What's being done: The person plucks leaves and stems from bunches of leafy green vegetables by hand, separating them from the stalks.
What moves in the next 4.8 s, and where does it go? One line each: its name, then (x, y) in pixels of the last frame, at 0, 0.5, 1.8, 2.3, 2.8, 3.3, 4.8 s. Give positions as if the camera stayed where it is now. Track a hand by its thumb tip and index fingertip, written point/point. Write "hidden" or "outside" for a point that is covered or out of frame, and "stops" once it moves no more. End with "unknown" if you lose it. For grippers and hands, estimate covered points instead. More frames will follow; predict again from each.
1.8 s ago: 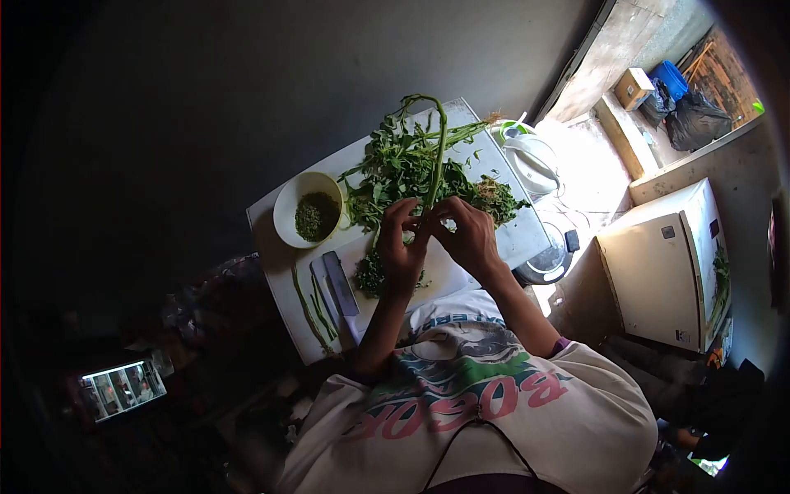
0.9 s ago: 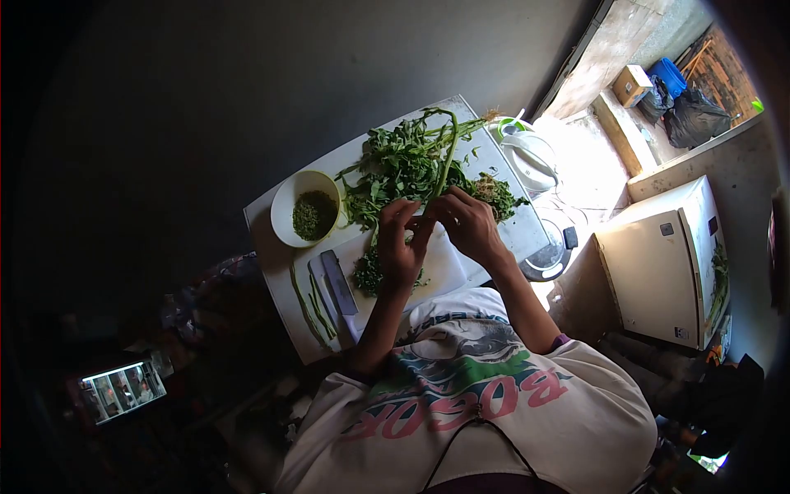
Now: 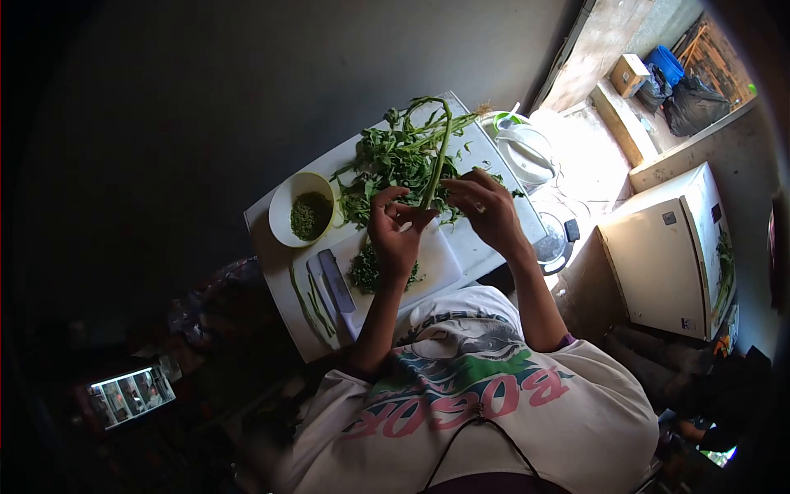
long green vegetable stalk with roots: (442, 154) (467, 163) (438, 151) (443, 141) (439, 140) (447, 134) (459, 136)
left hand: (434, 215)/(404, 191) (452, 217)/(431, 198) (441, 191)/(445, 175) (455, 183)/(454, 169) (450, 183)/(449, 166) (456, 189)/(458, 171) (455, 193)/(456, 179)
right hand: (453, 204)/(445, 184) (461, 208)/(451, 204) (465, 195)/(460, 178) (473, 206)/(469, 196) (473, 205)/(473, 196) (469, 203)/(471, 195) (463, 179)/(467, 177)

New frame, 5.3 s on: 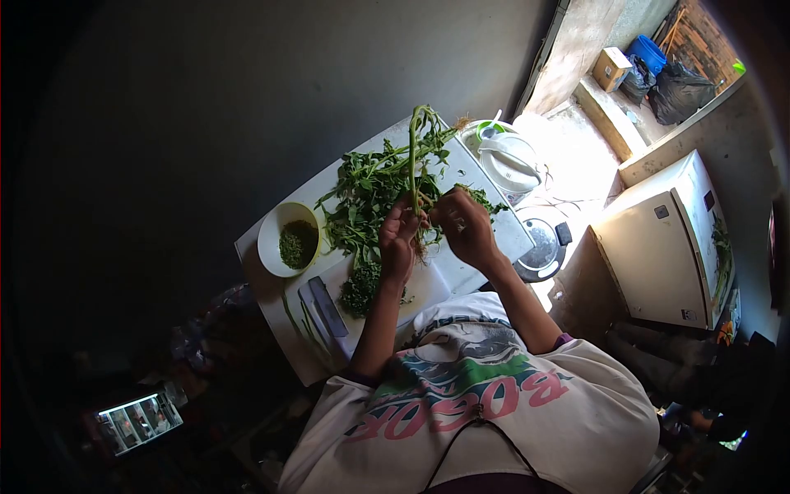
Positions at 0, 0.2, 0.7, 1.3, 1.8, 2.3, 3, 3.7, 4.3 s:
long green vegetable stalk with roots: (411, 167) (406, 165) (432, 162) (420, 168) (405, 172) (419, 171) (419, 167) (421, 174) (414, 171)
left hand: (415, 213)/(411, 192) (404, 209)/(407, 196) (414, 213)/(421, 208) (417, 212)/(414, 201) (404, 208)/(407, 206) (415, 213)/(413, 213) (419, 209)/(411, 188) (414, 213)/(411, 201) (423, 212)/(415, 200)
right hand: (437, 216)/(439, 210) (454, 195)/(456, 189) (428, 186)/(424, 188) (422, 210)/(426, 205) (435, 231)/(436, 225) (425, 192)/(426, 188) (425, 200)/(426, 198) (433, 214)/(437, 210) (449, 200)/(452, 188)

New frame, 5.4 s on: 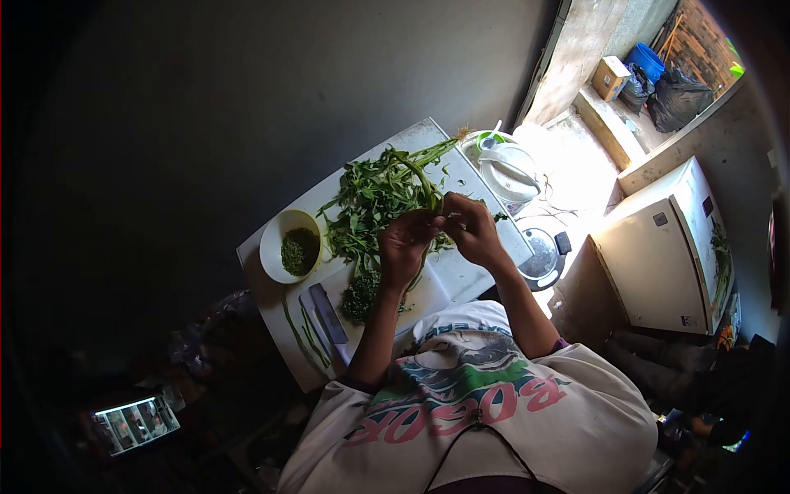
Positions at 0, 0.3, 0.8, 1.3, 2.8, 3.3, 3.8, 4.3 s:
long green vegetable stalk with roots: (430, 191) (416, 188) (435, 192) (404, 200) (442, 200) (445, 198) (468, 206) (454, 203)
left hand: (434, 227)/(432, 211) (413, 218)/(411, 204) (427, 227)/(427, 212) (406, 211)/(406, 207) (445, 217)/(447, 214) (451, 223)/(448, 205) (469, 226)/(466, 210) (457, 224)/(453, 205)
right hand: (436, 222)/(447, 219) (445, 200)/(443, 204) (435, 202)/(438, 200) (439, 221)/(442, 215) (498, 189)/(496, 190) (470, 202)/(484, 207) (471, 204)/(480, 197) (466, 206)/(462, 202)

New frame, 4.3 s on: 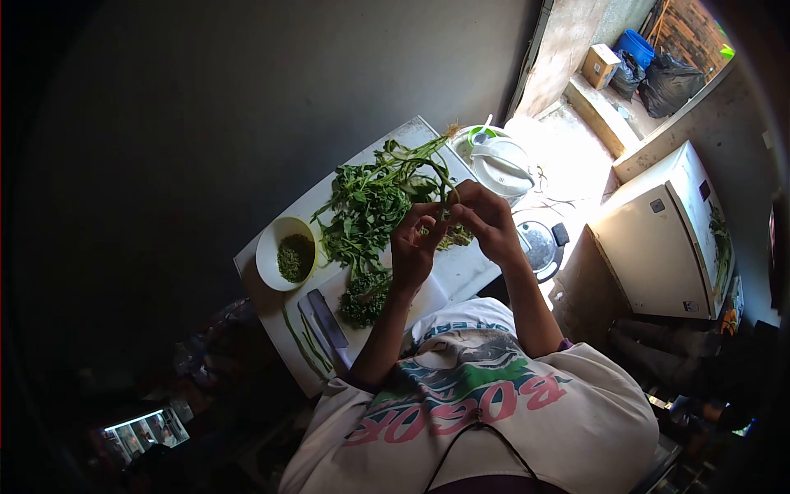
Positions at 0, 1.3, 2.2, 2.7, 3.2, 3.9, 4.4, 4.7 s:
long green vegetable stalk with roots: (443, 204) (438, 212) (434, 217) (417, 240) (379, 255) (426, 278) (426, 270) (435, 257)
left hand: (448, 225)/(443, 206) (440, 227)/(439, 206) (437, 230)/(442, 216) (415, 255)/(422, 245) (380, 223)/(394, 225) (405, 242)/(416, 233) (419, 238)/(419, 233) (419, 226)/(422, 225)
right hand: (455, 206)/(450, 202) (442, 205)/(448, 195) (453, 196)/(463, 196) (485, 171)/(501, 165) (468, 210)/(463, 204) (427, 235)/(421, 214) (430, 247)/(424, 239) (439, 242)/(434, 231)

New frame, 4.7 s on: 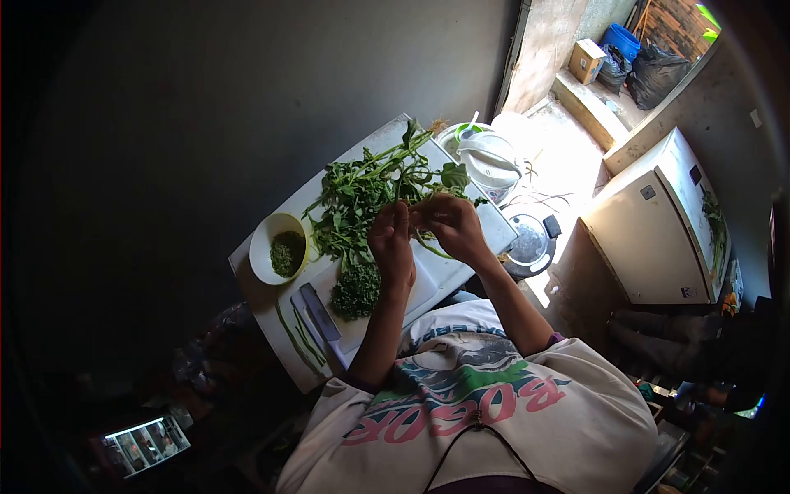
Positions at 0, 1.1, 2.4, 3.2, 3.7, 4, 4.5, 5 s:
long green vegetable stalk with roots: (416, 235) (385, 220) (404, 227) (321, 297) (299, 287) (291, 265) (279, 245) (296, 219)
left hand: (399, 206)/(403, 205) (368, 183)/(374, 191) (406, 236)/(403, 225) (317, 300)/(314, 292) (316, 262)/(318, 254) (314, 244)/(310, 239) (314, 232)/(308, 232) (320, 215)/(312, 215)
right hand: (419, 220)/(413, 210) (446, 195)/(439, 184) (425, 236)/(427, 212) (353, 299)/(336, 282) (348, 262)/(337, 244) (326, 253)/(321, 242) (329, 235)/(313, 229) (330, 205)/(325, 197)

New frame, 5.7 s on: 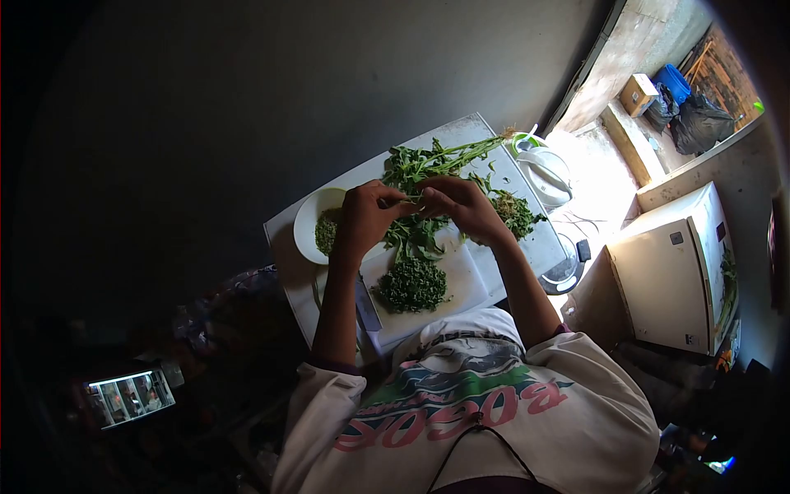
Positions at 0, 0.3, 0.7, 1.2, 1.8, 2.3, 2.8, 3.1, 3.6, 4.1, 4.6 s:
long green vegetable stalk with roots: (389, 203) (397, 210) (383, 222) (379, 216) (422, 223) (466, 221) (519, 210) (521, 213) (500, 200) (390, 263) (313, 326)
left hand: (414, 208)/(402, 198) (428, 219)/(417, 202) (410, 226)/(405, 215) (392, 225)/(394, 212) (446, 258)/(436, 226) (487, 254)/(479, 231) (532, 238)/(526, 221) (530, 231)/(526, 216) (515, 222)/(507, 208) (409, 284)/(401, 274) (327, 335)/(321, 331)
right hand: (429, 191)/(422, 188) (434, 202)/(429, 199) (449, 181)/(445, 180) (440, 207)/(435, 183) (441, 268)/(446, 260) (477, 265)/(486, 256) (533, 226)/(533, 224) (576, 181)/(573, 183) (540, 209)/(538, 190) (429, 305)/(420, 295) (353, 356)/(341, 347)

